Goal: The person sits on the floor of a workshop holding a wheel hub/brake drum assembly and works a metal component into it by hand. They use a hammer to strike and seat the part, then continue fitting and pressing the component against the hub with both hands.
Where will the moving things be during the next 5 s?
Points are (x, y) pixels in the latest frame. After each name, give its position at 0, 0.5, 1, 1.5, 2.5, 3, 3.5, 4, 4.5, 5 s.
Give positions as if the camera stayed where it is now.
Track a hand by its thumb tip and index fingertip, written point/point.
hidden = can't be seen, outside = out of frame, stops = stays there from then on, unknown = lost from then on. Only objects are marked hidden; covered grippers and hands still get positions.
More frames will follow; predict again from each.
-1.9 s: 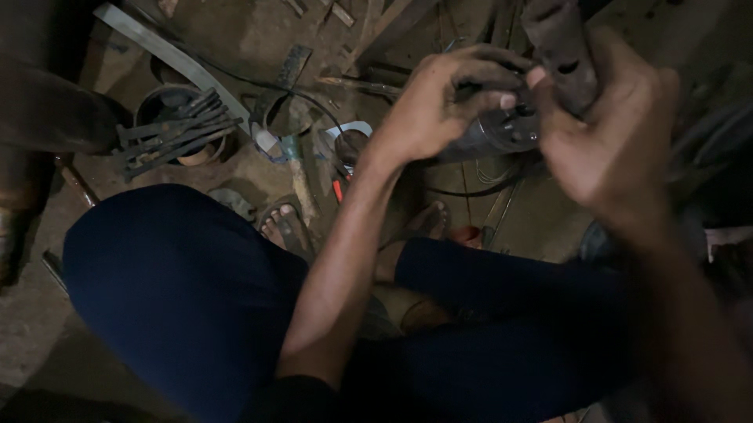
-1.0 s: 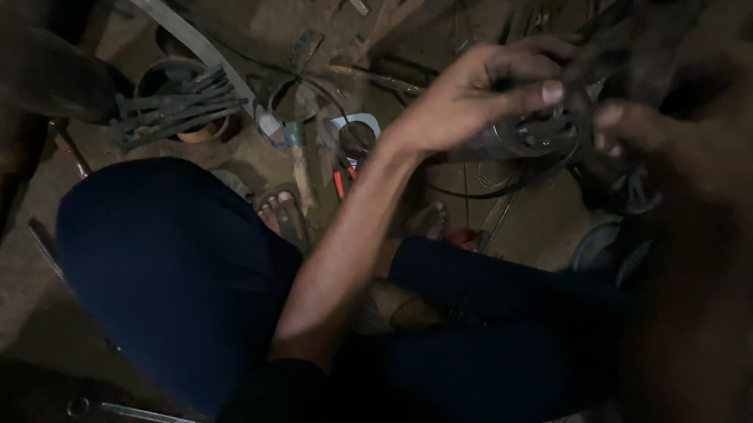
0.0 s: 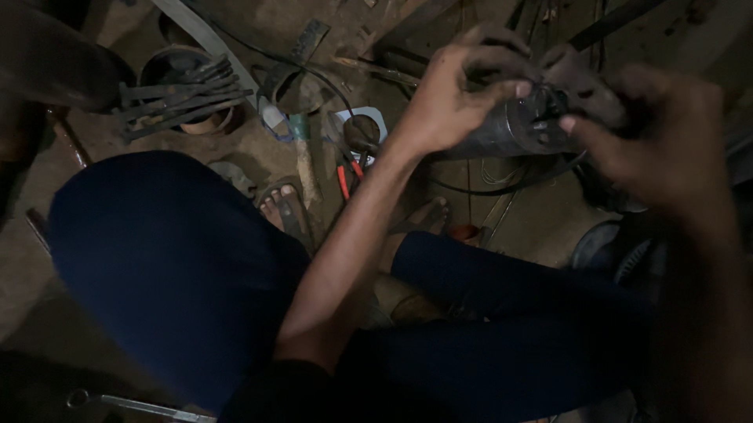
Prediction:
metal pipe with holes: (586, 90) (581, 119) (570, 124) (561, 120) (634, 191) (613, 198) (562, 171) (574, 161) (584, 141) (579, 143)
L-shaped hex key: hidden hidden hidden (537, 123) (589, 171) (580, 178) (531, 158) (542, 145) hidden hidden
cylindrical metal hub assembly: (544, 115) (534, 118) (530, 115) (531, 110) (518, 111) (512, 106) (522, 105) (540, 103) (539, 102) (536, 108)
left hand: (523, 92)/(527, 77) (509, 80)/(518, 71) (514, 88)/(517, 80) (519, 88)/(512, 80) (503, 166)/(505, 51) (525, 147)/(495, 65) (524, 156)/(491, 61) (517, 150)/(536, 109) (487, 130)/(530, 117) (492, 123)/(529, 116)
right hand: (566, 123)/(588, 100) (572, 144)/(590, 128) (553, 147)/(569, 129) (544, 150)/(560, 149) (590, 205)/(602, 189) (581, 213)/(593, 191) (533, 186)/(557, 176) (544, 175)/(578, 153) (561, 151)/(601, 135) (550, 153)/(582, 141)

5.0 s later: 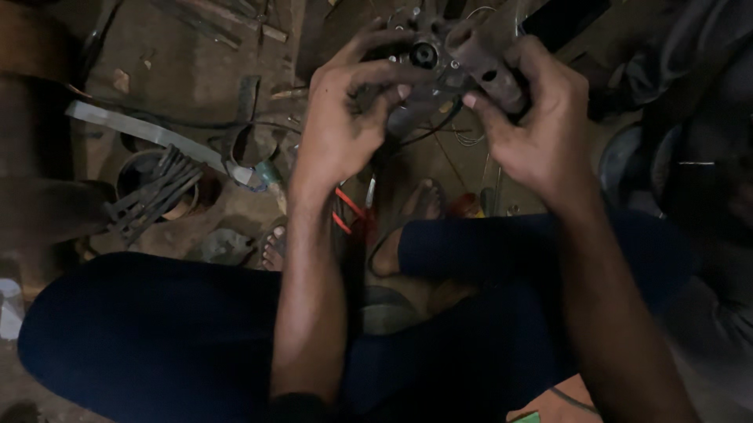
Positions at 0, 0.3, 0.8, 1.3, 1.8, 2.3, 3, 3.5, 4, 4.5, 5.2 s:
metal pipe with holes: (489, 73) (492, 73) (483, 81) (478, 93) (483, 90) (537, 150) (492, 175) (485, 168) (415, 187) (348, 167) (347, 158)
L-shaped hex key: hidden hidden hidden (433, 90) (438, 94) (459, 108) (435, 102) (433, 97) (424, 99) (442, 146) hidden
left hand: (394, 95)/(420, 73) (399, 91)/(423, 73) (404, 95)/(417, 72) (400, 88)/(409, 66) (416, 98)/(426, 68) (413, 93)/(434, 79) (397, 98)/(427, 81) (431, 131)/(378, 19) (443, 100)/(400, 28) (453, 112)/(401, 23) (452, 111)/(403, 18)
right hand: (467, 97)/(490, 70) (462, 102)/(480, 69) (464, 108)/(480, 102) (455, 113)/(466, 106) (453, 115)/(464, 99) (528, 171)/(533, 166) (492, 165)/(471, 159) (490, 157)/(463, 135) (419, 249)/(407, 202) (262, 194)/(250, 183) (292, 175)/(275, 141)

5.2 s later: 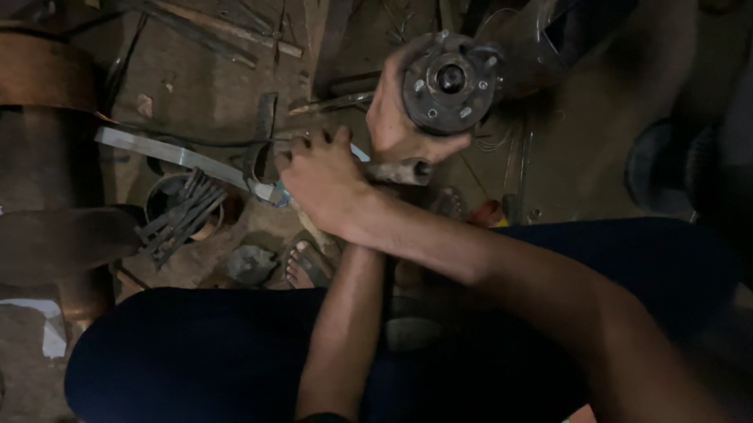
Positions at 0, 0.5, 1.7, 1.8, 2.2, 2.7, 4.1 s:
metal pipe with holes: (367, 172) hidden hidden (531, 156) (344, 234) (350, 242) (323, 219)
L-shaped hex key: hidden hidden (351, 129) (312, 150) (270, 90) (360, 102) (492, 16)
cylindrical metal hub assembly: (449, 83) (448, 82) (448, 79) (448, 79) (448, 79) (448, 79) (449, 42)
left hand: (477, 121)/(423, 30) (476, 130)/(417, 37) (283, 97)/(329, 136) (219, 99)/(280, 136) (234, 89)/(270, 130) (339, 83)/(330, 139) (494, 77)/(403, 4)
right hand: (313, 192)/(295, 158) (305, 164)/(303, 159) unknown

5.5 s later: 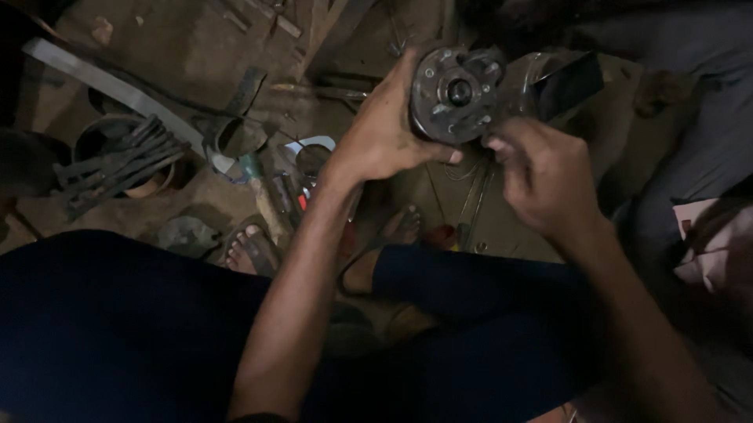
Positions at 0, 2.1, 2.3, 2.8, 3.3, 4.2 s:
L-shaped hex key: (485, 132) hidden hidden hidden (494, 134) (479, 150)
left hand: (458, 160)/(434, 48) (367, 82)/(413, 44) (340, 120)/(358, 79) (446, 136)/(427, 44) (455, 157)/(438, 53) (453, 159)/(434, 53)
right hand: (510, 147)/(493, 133) (455, 108)/(401, 148) (440, 79)/(385, 70) (450, 148)/(414, 188) (499, 147)/(504, 173) (477, 128)/(480, 197)

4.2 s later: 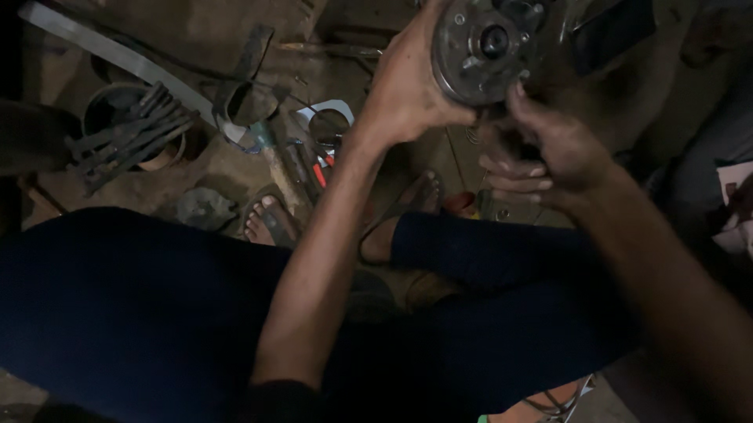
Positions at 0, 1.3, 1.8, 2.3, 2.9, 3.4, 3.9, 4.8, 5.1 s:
L-shaped hex key: (513, 108) (477, 133) (523, 82) (514, 85) (506, 118) hidden hidden (522, 90) (514, 94)
cylindrical metal hub assembly: (489, 45) (488, 47) (492, 46) (487, 48) (484, 53) (475, 50) (475, 49) (483, 48) (481, 48)
left hand: (479, 119)/outside (481, 110)/(459, 10) (480, 117)/(463, 5) (473, 116)/(457, 19) (476, 121)/(458, 2) (443, 74)/(426, 12) (463, 91)/(443, 12) (474, 118)/(461, 1) (471, 121)/outside
right hand: (512, 82)/(512, 161) (491, 114)/(450, 119) (528, 89)/(529, 123) (509, 91)/(523, 109) (518, 91)/(512, 154) (431, 40)/(398, 91) (450, 105)/(409, 108) (511, 97)/(519, 102) (504, 103)/(515, 104)

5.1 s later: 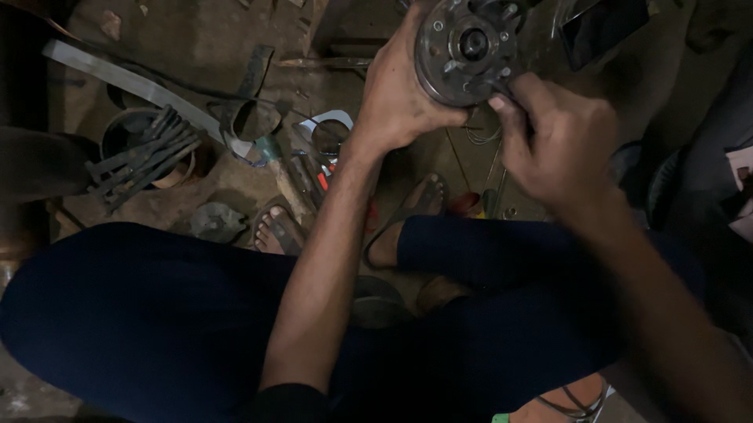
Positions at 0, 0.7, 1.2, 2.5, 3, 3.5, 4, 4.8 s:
cylindrical metal hub assembly: (469, 48) (473, 53) (450, 92) (477, 55) (476, 52) (474, 55) (466, 59) (475, 58)
left hand: (466, 119)/(432, 0) (474, 120)/(443, 21) (426, 118)/(403, 83) (479, 112)/(446, 20) (478, 118)/(449, 29) (435, 107)/(417, 51) (466, 109)/(432, 32) (471, 119)/(443, 37)
right hand: (494, 99)/(506, 99) (479, 103)/(506, 164) (407, 49)/(369, 75) (516, 88)/(514, 129) (506, 78)/(518, 164) (429, 75)/(401, 137) (470, 125)/(445, 141) (504, 97)/(516, 114)

